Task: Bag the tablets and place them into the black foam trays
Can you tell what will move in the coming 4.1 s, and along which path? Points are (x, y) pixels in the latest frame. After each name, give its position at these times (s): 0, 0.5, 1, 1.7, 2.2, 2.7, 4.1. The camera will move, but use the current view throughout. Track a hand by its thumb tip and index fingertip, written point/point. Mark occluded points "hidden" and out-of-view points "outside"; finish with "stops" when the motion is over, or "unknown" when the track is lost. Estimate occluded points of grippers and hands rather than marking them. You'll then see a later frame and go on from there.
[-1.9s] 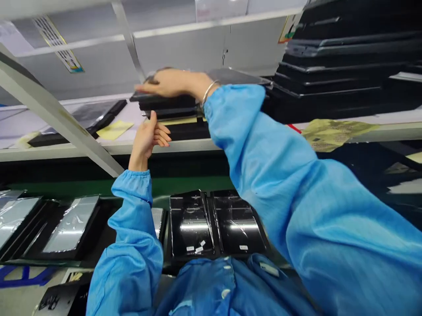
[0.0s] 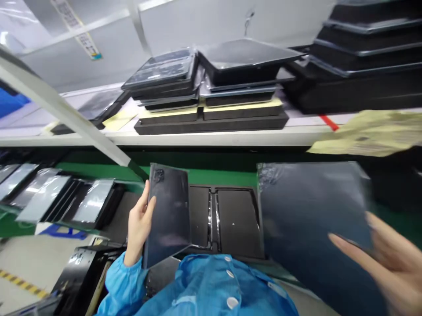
tablet with purple lock screen: (168, 213) (211, 218) (220, 218) (222, 216) (223, 217) (219, 214) (222, 207)
tablet with blue lock screen: (316, 233) (278, 243) (287, 247) (302, 254) (305, 261) hidden (287, 251)
left hand: (156, 196)/(147, 183) (191, 202)/(184, 185) (206, 222)/(218, 213) (212, 225)/(222, 214) (213, 224)/(221, 208) (226, 217)/(224, 188) (252, 238)/(246, 240)
right hand: (322, 227)/(335, 203) (297, 229)/(302, 219) unknown

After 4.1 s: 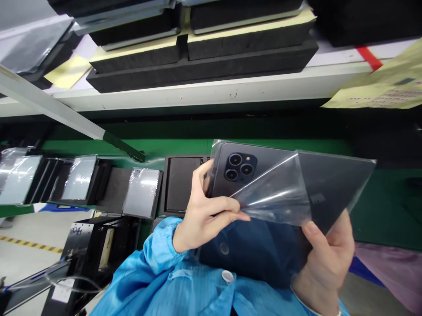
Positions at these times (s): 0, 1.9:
tablet with purple lock screen: (212, 180) (260, 229)
tablet with blue lock screen: (277, 215) (260, 248)
left hand: (245, 213)/(239, 215) (201, 215)/(211, 200)
right hand: (297, 214)/(326, 192) (310, 244)/(296, 230)

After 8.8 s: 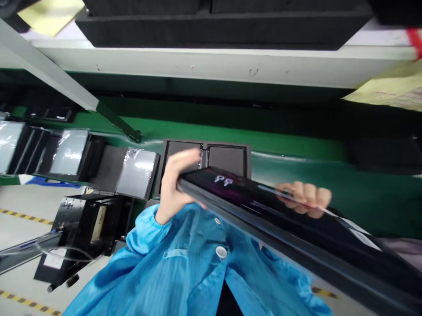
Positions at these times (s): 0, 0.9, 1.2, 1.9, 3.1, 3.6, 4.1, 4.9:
tablet with purple lock screen: (284, 215) (228, 168) (227, 168) (230, 166) (219, 166) (216, 166) (180, 169) (187, 165)
tablet with blue lock screen: (277, 246) (306, 169) (311, 173) (308, 172) (307, 181) (292, 180) (235, 177) (228, 173)
left hand: (207, 200)/(198, 165) (200, 177)/(187, 156) (201, 179)/(187, 157) (206, 176)/(186, 150) (199, 176)/(190, 154) (197, 173)/(188, 150) (174, 168)/(169, 161) (184, 165)/(176, 164)

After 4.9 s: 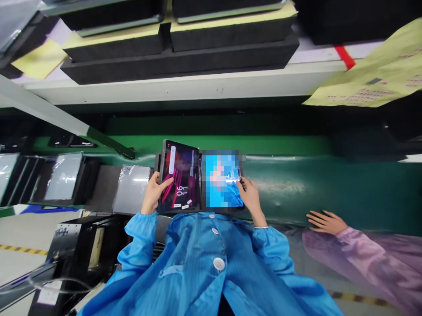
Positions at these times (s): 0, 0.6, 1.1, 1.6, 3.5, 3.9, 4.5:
tablet with purple lock screen: (179, 177) (224, 178) (284, 191) (286, 191) hidden hidden hidden
gray tablet in clear film: hidden (177, 182) (177, 182) (177, 182) (198, 182) (197, 184) (191, 172)
gray tablet in clear film: hidden hidden (219, 183) (220, 181) (277, 201) (269, 199) (256, 197)
left hand: (175, 178)/(168, 177) (216, 185)/(204, 178) (272, 203)/(247, 181) (237, 184)/(236, 170) (190, 198)/(205, 191) (189, 198)/(206, 193) (204, 196)/(199, 183)
right hand: (237, 180)/(240, 178) (237, 180)/(238, 179) (305, 190)/(295, 190) (270, 174)/(274, 165) (277, 212)/(295, 188) unknown

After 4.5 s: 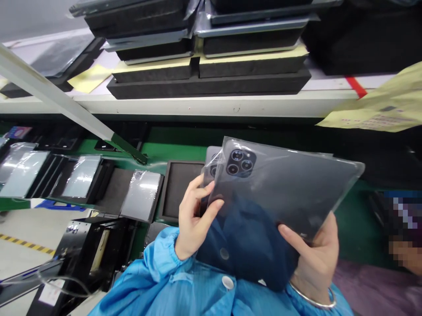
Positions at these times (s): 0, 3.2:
gray tablet in clear film: (210, 180) (233, 218)
gray tablet in clear film: (270, 211) (235, 232)
left hand: (219, 204)/(216, 191) (236, 226)/(251, 219)
right hand: (276, 219)/(302, 200) (268, 248)/(270, 221)

